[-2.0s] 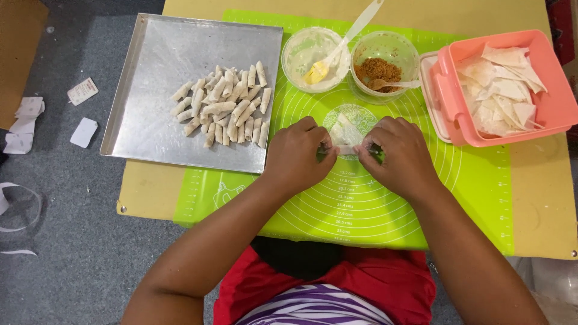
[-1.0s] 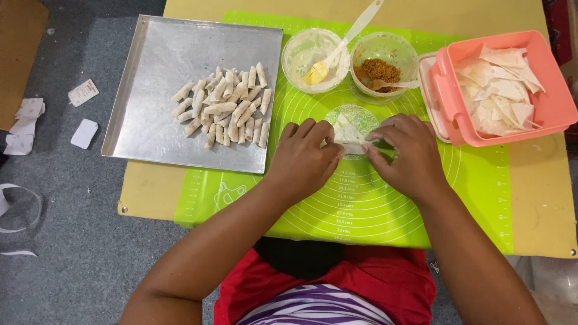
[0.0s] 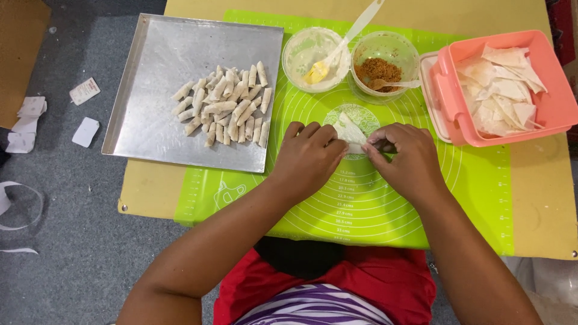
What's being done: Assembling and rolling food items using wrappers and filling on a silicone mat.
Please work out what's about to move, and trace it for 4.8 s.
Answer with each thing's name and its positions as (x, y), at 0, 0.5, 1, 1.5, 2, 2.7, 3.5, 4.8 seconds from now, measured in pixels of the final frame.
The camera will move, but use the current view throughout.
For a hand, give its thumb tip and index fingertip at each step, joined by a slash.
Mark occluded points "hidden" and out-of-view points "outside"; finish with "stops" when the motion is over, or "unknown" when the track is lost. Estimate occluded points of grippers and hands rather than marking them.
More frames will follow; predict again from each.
left hand: (341, 150)/(342, 146) (341, 149)/(342, 146) (341, 150)/(340, 146) (341, 149)/(340, 147) (340, 149)/(340, 145) (340, 151)/(339, 146) (323, 144)/(314, 137) (337, 148)/(331, 135)
right hand: (368, 147)/(370, 141) (362, 150)/(362, 137) (361, 155)/(364, 133) (360, 148)/(363, 132) (359, 162)/(360, 151) (357, 155)/(356, 151) (353, 154)/(350, 150) (352, 154)/(351, 151)

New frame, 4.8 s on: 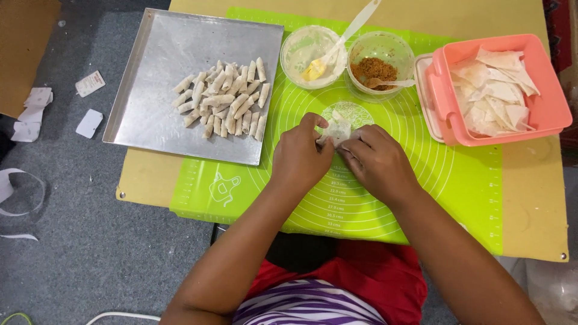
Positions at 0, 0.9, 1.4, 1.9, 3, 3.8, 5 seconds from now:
left hand: (328, 143)/(323, 130) (330, 149)/(329, 126) (332, 145)/(328, 132) (334, 150)/(332, 142) stops
right hand: (343, 149)/(342, 147) (341, 150)/(339, 147) (343, 153)/(340, 147) (358, 144)/(351, 138) (346, 142)/(351, 141) (353, 145)/(355, 142) (352, 145)/(352, 141)

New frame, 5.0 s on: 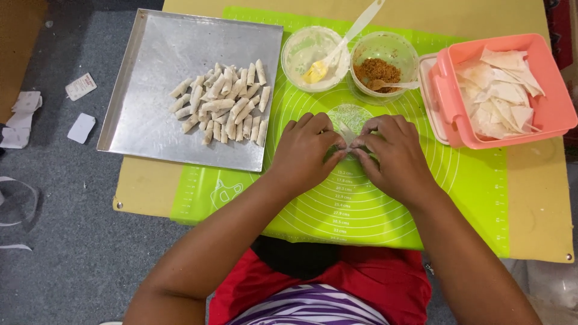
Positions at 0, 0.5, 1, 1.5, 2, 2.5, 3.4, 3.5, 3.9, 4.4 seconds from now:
left hand: (339, 152)/(340, 144) (342, 151)/(339, 147) (343, 149)/(340, 145) (346, 153)/(338, 148) (346, 150)/(339, 149) (344, 147)/(338, 144) (348, 141)/(340, 140) (348, 139)/(340, 139) (348, 134)/(339, 132) (346, 134)/(340, 133)
right hand: (359, 149)/(358, 145) (360, 151)/(363, 149) (362, 150)/(364, 145) (363, 153)/(362, 150) (365, 157)/(364, 148) (363, 146)/(362, 143) (364, 142)/(364, 138) (364, 141)/(366, 137) stops

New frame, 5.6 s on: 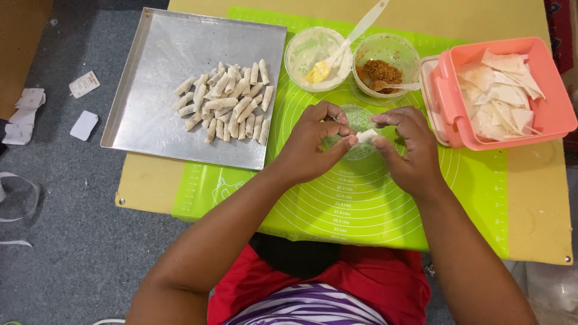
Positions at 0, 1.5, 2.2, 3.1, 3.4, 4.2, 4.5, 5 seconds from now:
white wrapper rolled around filling: (366, 136) (185, 96) hidden hidden hidden hidden hidden hidden
thin triangular pastry wrapper: hidden hidden hidden (493, 89) (488, 86) (485, 102) (404, 118) (350, 118)
white triangular pastry wrapper: hidden hidden hidden (493, 89) (488, 86) (485, 102) (404, 118) (350, 118)
left hand: (351, 139)/(351, 140) (173, 89)/(173, 89) (360, 109)/(362, 101) (457, 149)/(473, 115) (457, 150)/(474, 116) (468, 112)/(467, 87) (402, 106)/(415, 101) (331, 108)/(341, 104)
right hand: (373, 137)/(374, 122) (235, 132)/(236, 117) (433, 90)/(429, 87) (503, 102)/(515, 92) (516, 90)/(519, 96) (487, 76)/(497, 88) (417, 86)/(413, 88) (367, 112)/(373, 100)

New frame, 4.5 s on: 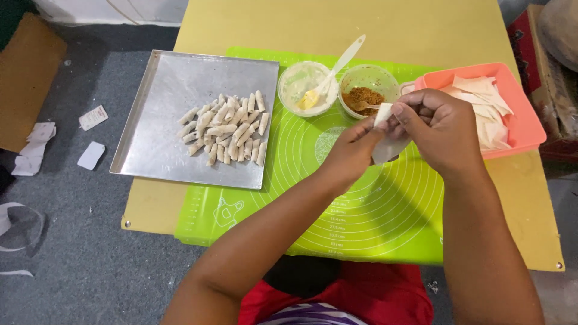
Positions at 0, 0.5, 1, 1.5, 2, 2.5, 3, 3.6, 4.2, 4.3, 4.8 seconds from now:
thin triangular pastry wrapper: (387, 135) (340, 137) (345, 148) (346, 152) (345, 155) (348, 161) (349, 162) (360, 145) (360, 140) (360, 141) (377, 148)
white triangular pastry wrapper: (387, 135) (340, 137) (345, 148) (346, 152) (345, 155) (347, 160) (347, 161) (324, 130) (309, 114) (309, 114) (305, 117)
left hand: (385, 125)/(397, 120) (323, 129)/(332, 126) (334, 134)/(347, 132) (332, 129)/(348, 129) (339, 137)/(349, 139) (340, 137)/(352, 140) (342, 140)/(352, 144) (307, 118)/(316, 116) (289, 109)/(295, 102) (288, 108)/(295, 101) (293, 109)/(296, 126)
right hand: (396, 107)/(393, 109) (354, 132)/(358, 121) (353, 135)/(357, 124) (358, 130)/(360, 128) (351, 135)/(351, 128) (349, 135)/(354, 129) (351, 134)/(355, 135) (387, 130)/(394, 132) (403, 135)/(406, 133) (402, 136)/(405, 134) (389, 136)/(395, 140)

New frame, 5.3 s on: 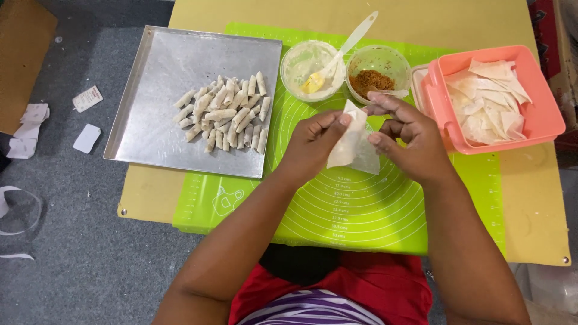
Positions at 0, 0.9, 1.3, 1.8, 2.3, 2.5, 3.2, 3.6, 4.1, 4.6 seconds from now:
thin triangular pastry wrapper: (367, 157) (360, 148) (361, 153) (352, 139) (346, 143) (343, 144) (339, 145) (339, 143) (342, 145) (345, 147)
white triangular pastry wrapper: (346, 138) (483, 94) (490, 97) stops
left hand: (344, 118)/(357, 116) (345, 147)/(334, 144) (353, 141)/(365, 127) (352, 158)/(350, 141) (324, 140)/(330, 134) (326, 145)/(330, 130) (325, 146)/(329, 131) (325, 147)/(329, 132) (324, 148)/(332, 136) (324, 149)/(333, 135)
right hand: (373, 138)/(378, 97) (520, 85)/(517, 77) (406, 111)/(404, 113) (362, 133)/(356, 125) (368, 145)/(365, 134) (363, 152)/(360, 140) (360, 145)/(350, 147) (347, 160)/(340, 159) (364, 160)/(352, 156) (378, 157)/(364, 153)

